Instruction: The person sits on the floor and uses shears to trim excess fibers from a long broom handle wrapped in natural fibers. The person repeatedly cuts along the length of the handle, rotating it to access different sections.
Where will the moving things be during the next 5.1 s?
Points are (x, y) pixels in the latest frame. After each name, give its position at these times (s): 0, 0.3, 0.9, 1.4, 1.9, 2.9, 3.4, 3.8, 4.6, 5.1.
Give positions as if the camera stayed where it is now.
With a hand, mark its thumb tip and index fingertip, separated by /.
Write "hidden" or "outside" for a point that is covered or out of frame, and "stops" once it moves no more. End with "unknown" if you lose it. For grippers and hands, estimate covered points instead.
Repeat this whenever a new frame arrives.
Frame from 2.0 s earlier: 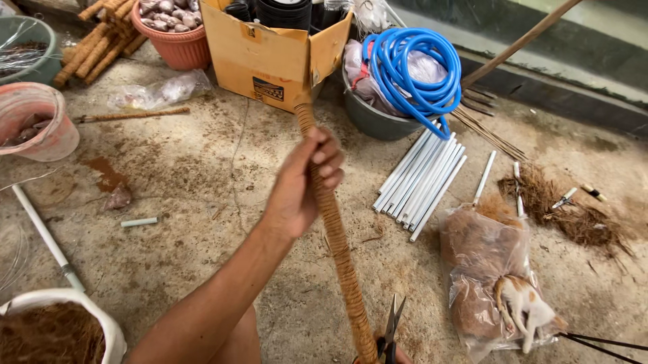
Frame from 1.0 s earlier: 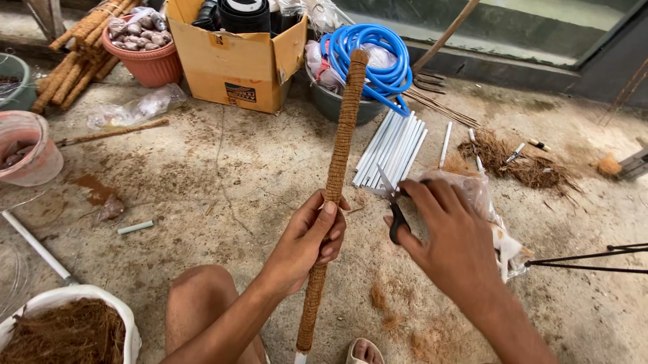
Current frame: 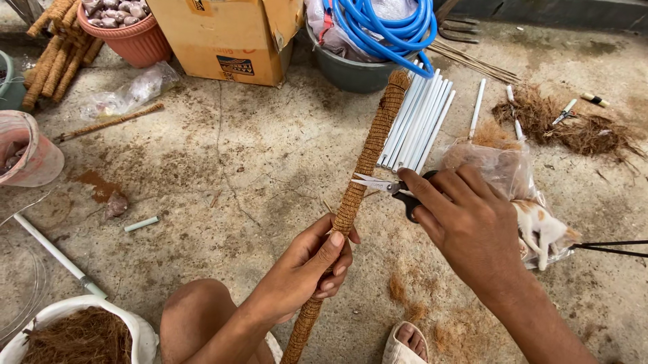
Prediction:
brown fiber-wrapped pole: (345, 217) (345, 214) (356, 219) (364, 226) (366, 226) (366, 231) (363, 229) (364, 230) (363, 231) (358, 220)
black-handled scissors: (397, 188) (407, 187) (420, 197) (442, 180) (448, 176) (435, 187) (435, 192) (428, 203) (429, 205) (412, 213)
left hand: (339, 233)/(359, 243) (336, 231)/(356, 244) (347, 238)/(363, 250) (352, 241)/(373, 255) (350, 239)/(373, 259) (355, 242)/(381, 247) (352, 239)/(378, 245) (356, 243)/(378, 247) (357, 245)/(376, 242) (344, 228)/(374, 230)
right hand: (412, 207)/(409, 179) (420, 208)/(418, 177) (435, 217)/(433, 187) (440, 216)/(459, 177) (453, 206)/(468, 174) (445, 217)/(459, 182) (449, 221)/(456, 187) (444, 239)/(446, 195) (452, 228)/(451, 198) (422, 246)/(431, 199)

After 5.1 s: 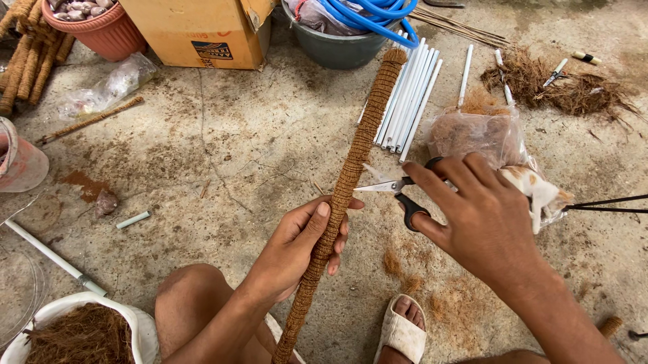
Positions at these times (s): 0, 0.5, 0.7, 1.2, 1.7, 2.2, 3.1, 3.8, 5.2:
brown fiber-wrapped pole: (341, 198) (346, 200) (343, 199) (342, 195) (309, 197) (304, 176) (343, 186) (352, 184) (358, 196)
black-handled scissors: (398, 187) (389, 188) (392, 183) (394, 181) (354, 234) (358, 226) (394, 181) (402, 173) (416, 158)
left hand: (327, 206)/(359, 207) (334, 213)/(354, 211) (335, 213)/(348, 209) (333, 209)/(348, 204) (294, 181)/(315, 171) (319, 202)/(341, 189) (329, 210)/(354, 192) (339, 218)/(364, 208) (335, 216)/(372, 220)
right hand: (410, 219)/(416, 171) (405, 215)/(409, 177) (411, 204)/(410, 173) (411, 200)/(411, 171) (343, 261)/(342, 243) (348, 254)/(351, 227) (403, 212)/(410, 171) (414, 200)/(420, 167) (426, 186)/(434, 152)

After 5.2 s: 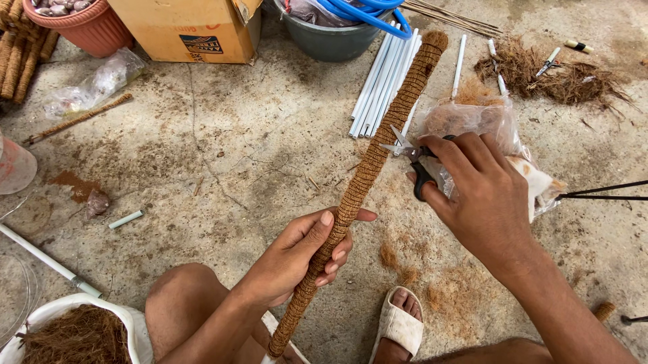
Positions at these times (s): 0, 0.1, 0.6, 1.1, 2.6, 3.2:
brown fiber-wrapped pole: (355, 194) (355, 194) (354, 198) (366, 196) (364, 209) (347, 185)
black-handled scissors: (414, 154) (417, 155) (418, 153) (433, 158) (423, 165) (399, 169)
left hand: (332, 215)/(369, 217) (331, 215)/(369, 218) (329, 213)/(369, 221) (342, 212)/(379, 224) (355, 222)/(375, 224) (333, 219)/(359, 206)
right hand: (424, 182)/(432, 147) (426, 180)/(433, 149) (423, 178)/(433, 151) (440, 182)/(442, 152) (418, 154)/(431, 124) (412, 197)/(421, 159)

